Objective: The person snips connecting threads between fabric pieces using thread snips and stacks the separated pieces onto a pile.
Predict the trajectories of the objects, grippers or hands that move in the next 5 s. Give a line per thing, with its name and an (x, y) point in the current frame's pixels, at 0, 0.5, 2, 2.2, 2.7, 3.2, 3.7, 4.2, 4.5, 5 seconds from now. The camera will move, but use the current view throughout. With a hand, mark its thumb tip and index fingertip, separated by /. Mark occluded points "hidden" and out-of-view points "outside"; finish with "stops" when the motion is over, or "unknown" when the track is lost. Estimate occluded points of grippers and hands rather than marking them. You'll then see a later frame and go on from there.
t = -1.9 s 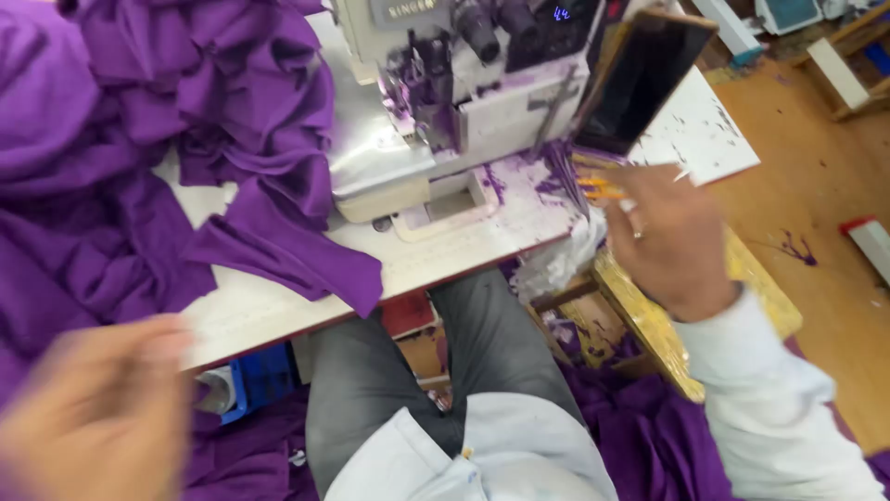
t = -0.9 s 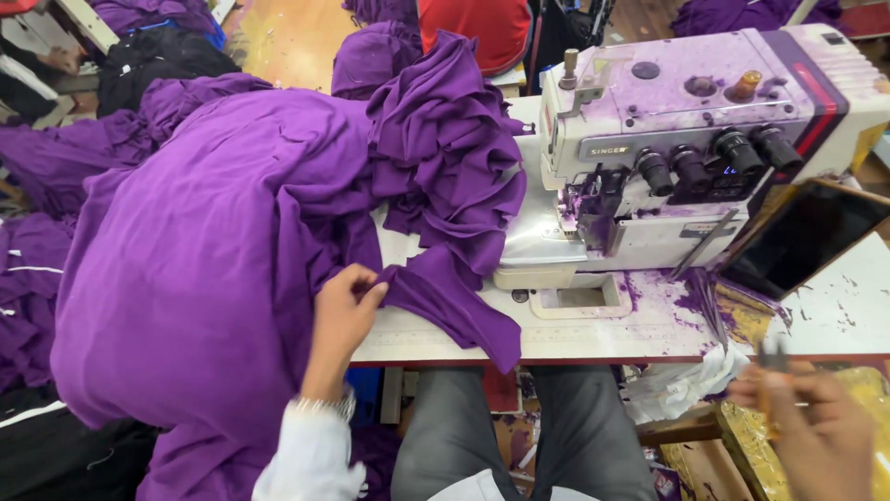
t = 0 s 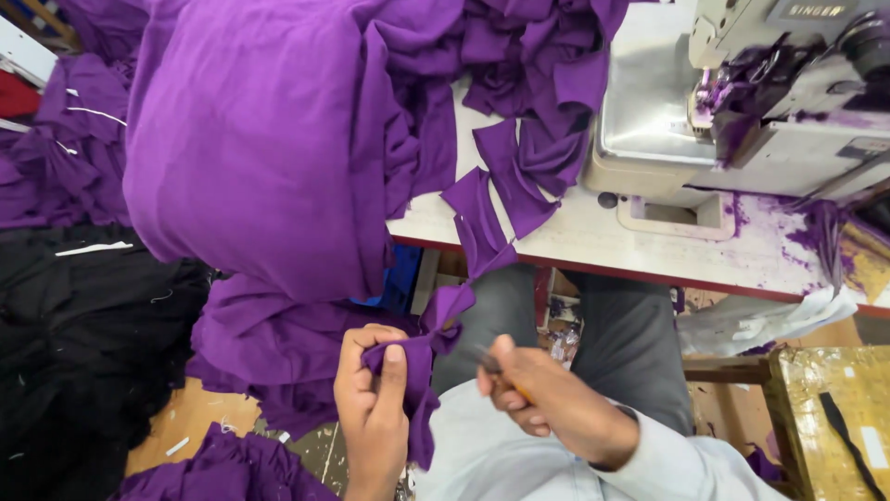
orange thread snips: (503, 373) (474, 364) (530, 306) (518, 346) (531, 312) (547, 308) (531, 336) (545, 308) (539, 330) (537, 350)
chain of linked purple fabric pieces: (521, 160) (507, 171) (575, 138) (569, 146) (569, 144) (551, 152) (543, 156) (558, 145) (548, 156) (549, 171)
bunch of purple fabric pieces: (410, 383) (434, 371) (506, 329) (508, 337) (513, 350) (516, 351) (518, 347) (524, 341) (516, 344) (507, 365)
left hand: (395, 344)/(397, 343) (464, 374)/(442, 338) (496, 333)/(493, 325) (507, 341)/(507, 300) (507, 357)/(503, 349) (509, 347)/(499, 336) (528, 341)/(510, 297) (523, 349)/(512, 337) (521, 350)/(514, 334) (508, 375)/(498, 371)
right hand: (505, 337)/(489, 394) (474, 357)/(488, 405) (538, 302)/(549, 347) (522, 347)/(555, 380) (541, 309)/(546, 352) (552, 307)/(557, 346) (538, 332)/(552, 364) (553, 302)/(560, 346) (544, 324)/(557, 368) (546, 343)/(553, 393)

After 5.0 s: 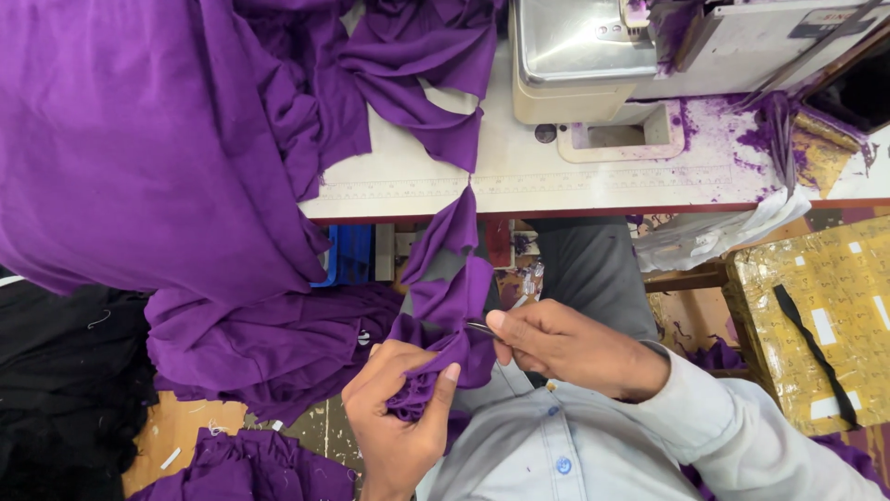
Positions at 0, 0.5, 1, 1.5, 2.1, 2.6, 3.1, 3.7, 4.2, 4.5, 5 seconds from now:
orange thread snips: (487, 327) (485, 345) (490, 327) (496, 281) (498, 304) (492, 305) (484, 334) (502, 283) (516, 259) (504, 278) (513, 252)
chain of linked purple fabric pieces: (442, 128) (442, 145) (440, 126) (435, 151) (439, 141) (438, 150) (444, 156) (470, 78) (463, 94) (463, 108) (482, 75)
bunch of purple fabric pieces: (438, 369) (449, 352) (450, 359) (464, 340) (453, 335) (446, 357) (453, 348) (458, 323) (463, 322) stops
left hand: (454, 365)/(442, 362) (469, 350)/(465, 329) (474, 355)/(462, 324) (476, 357)/(466, 332) (470, 339)/(457, 316) (463, 369)/(457, 344) (488, 352)/(464, 295) (492, 337)/(478, 307) (486, 329)/(476, 303) (488, 325)/(477, 293) (477, 316)/(467, 288)
right hand: (495, 320)/(509, 370) (488, 345)/(517, 377) (495, 324)/(513, 361) (502, 276)/(511, 316) (499, 302)/(522, 337) (497, 299)/(514, 342) (490, 333)/(513, 362) (508, 281)/(519, 318) (520, 250)/(529, 292) (508, 274)/(519, 310) (517, 242)/(529, 284)

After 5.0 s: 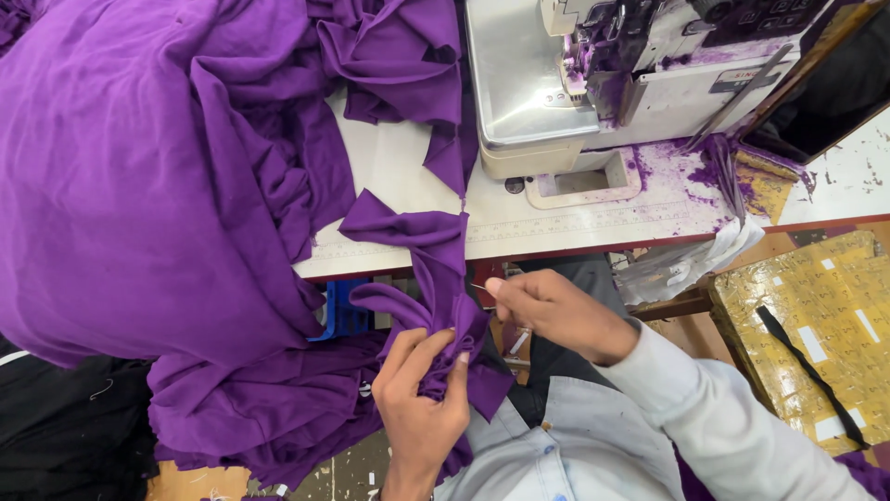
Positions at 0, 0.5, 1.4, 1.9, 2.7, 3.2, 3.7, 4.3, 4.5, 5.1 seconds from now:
orange thread snips: (489, 295) (547, 341) hidden hidden (738, 332) (454, 349) (379, 375) (416, 346) (424, 354) (430, 358)
chain of linked purple fabric pieces: (442, 146) (579, 207) (579, 207) (579, 207) (425, 58) (346, 150) (337, 195) (353, 167) (358, 168) (356, 177)
bunch of purple fabric pieces: (452, 365) (485, 396) outside (844, 317) (806, 357) stops
bunch of purple fabric pieces: hidden hidden hidden hidden (410, 229) (334, 408) (340, 427) (376, 397) (388, 399) (404, 407)
left hand: (459, 359)/(447, 333) (484, 436)/(484, 401) outside (566, 367)/(566, 353) (420, 214)/(415, 210) (313, 397)/(320, 392) (354, 419)/(345, 408) (380, 391)/(374, 384) (401, 386)/(383, 374) (405, 394)/(394, 388)
right hand: (492, 286)/(507, 324) (608, 432)/(523, 314) outside (812, 308)/outside (683, 315)/(718, 291) (464, 332)/(422, 358) (382, 371)/(410, 417) (421, 337)/(439, 381) (423, 353)/(452, 395) (438, 344)/(456, 395)

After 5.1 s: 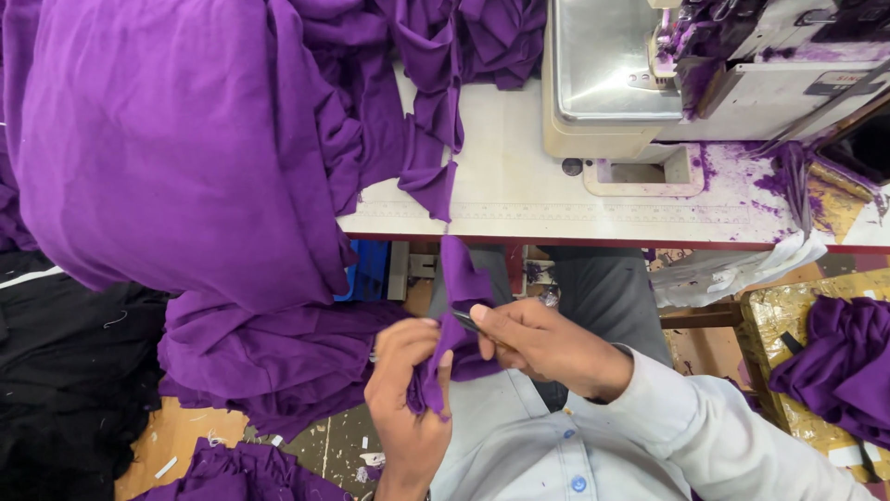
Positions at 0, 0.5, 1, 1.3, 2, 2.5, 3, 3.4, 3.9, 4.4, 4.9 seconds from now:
orange thread snips: (471, 320) (470, 324) (462, 357) (477, 299) (487, 301) (475, 325) (480, 328) (480, 361) (481, 295) (510, 298) (504, 305)
chain of linked purple fabric pieces: (434, 125) (432, 129) (434, 134) (434, 151) (427, 149) (437, 153) (441, 153) (453, 141) (461, 139) (476, 137) (508, 134)
bunch of purple fabric pieces: (448, 362) (444, 376) (445, 351) (436, 366) (441, 364) (447, 366) (442, 393) (455, 380) (456, 368) (460, 354) (466, 360)
left hand: (448, 351)/(440, 343) (441, 358)/(433, 356) (466, 322)/(451, 301) (446, 343)/(433, 335) (453, 348)/(439, 335) (463, 352)/(449, 329) (457, 381)/(449, 368) (478, 359)/(468, 318) (465, 364)/(463, 343) (476, 334)/(464, 321) (474, 355)/(468, 333)
right hand: (481, 308)/(494, 358) (475, 317)/(489, 368) (466, 352)/(490, 377) (483, 296)/(504, 344) (487, 304)/(508, 345) (480, 321)/(508, 361) (488, 318)/(505, 367) (483, 359)/(517, 381) (490, 293)/(511, 336) (510, 306)/(528, 345) (512, 301)/(529, 346)

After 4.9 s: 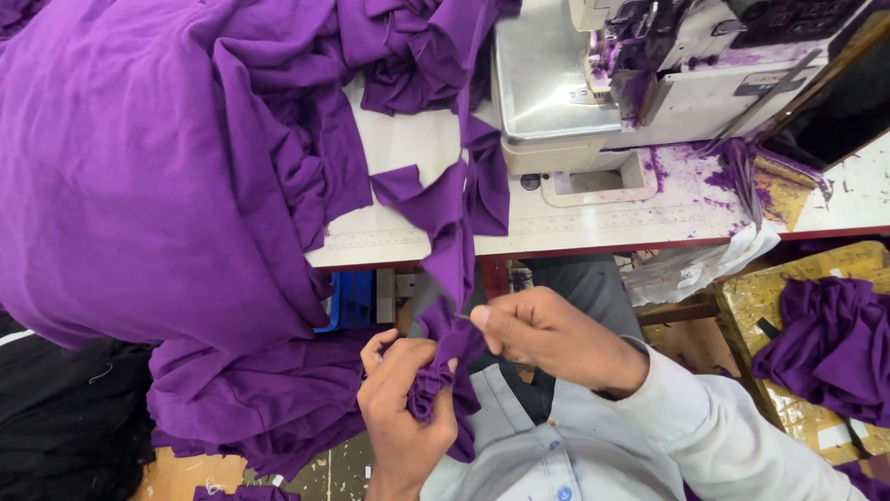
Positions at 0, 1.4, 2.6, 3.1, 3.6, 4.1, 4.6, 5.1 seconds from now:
orange thread snips: (473, 319) (534, 255) (452, 371) (485, 315) (484, 368) (481, 305) (484, 377) (483, 314)
chain of linked purple fabric pieces: (459, 153) (483, 73) (442, 179) (456, 176) (451, 141) (454, 146) (462, 172) (464, 175)
bunch of purple fabric pieces: (439, 376) (452, 310) (418, 415) (445, 387) (453, 384) (452, 383) (461, 376) (469, 382)
left hand: (447, 370)/(439, 349) (457, 283)/(445, 275) (432, 419)/(424, 368) (449, 398)/(443, 374) (477, 365)/(470, 319) (451, 400)/(457, 356) (478, 379)/(486, 341) (465, 406)/(482, 365)
right hand: (480, 315)/(500, 357) (541, 258)/(541, 300) (454, 369)/(485, 398) (489, 316)/(509, 355) (482, 368)/(511, 382) (491, 309)/(511, 350) (488, 368)/(520, 382) (486, 318)/(514, 352)

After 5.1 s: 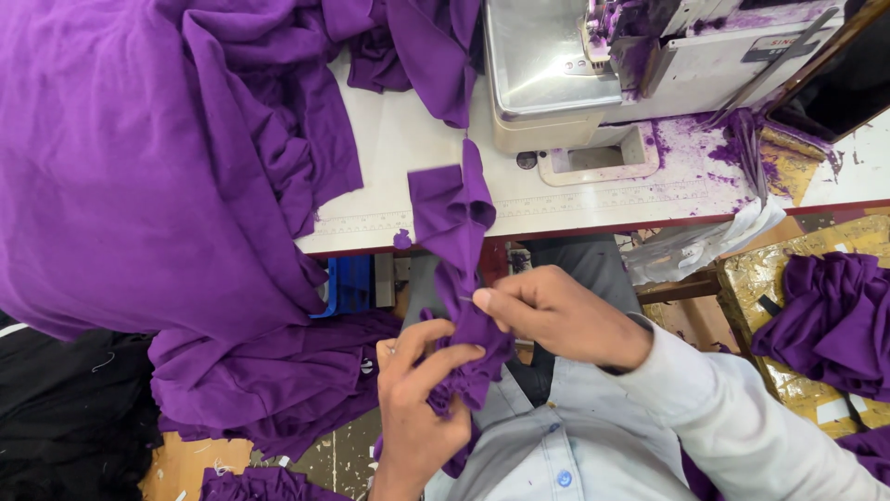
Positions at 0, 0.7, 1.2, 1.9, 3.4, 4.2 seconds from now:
orange thread snips: (476, 299) (480, 295) (487, 362) (495, 326) hidden hidden
chain of linked purple fabric pieces: (452, 153) (433, 140) (445, 141) (448, 148) (449, 174) (449, 174)
bunch of purple fabric pieces: (462, 369) (458, 367) (456, 367) (466, 361) outside outside
left hand: (458, 392)/(475, 351) (451, 397)/(469, 349) (460, 371)/(466, 311) (454, 387)/(474, 337) outside (666, 335)/(670, 339)
right hand: (479, 303)/(508, 337) (485, 293)/(509, 334) (477, 366)/(519, 370) (498, 324)/(528, 359) outside outside

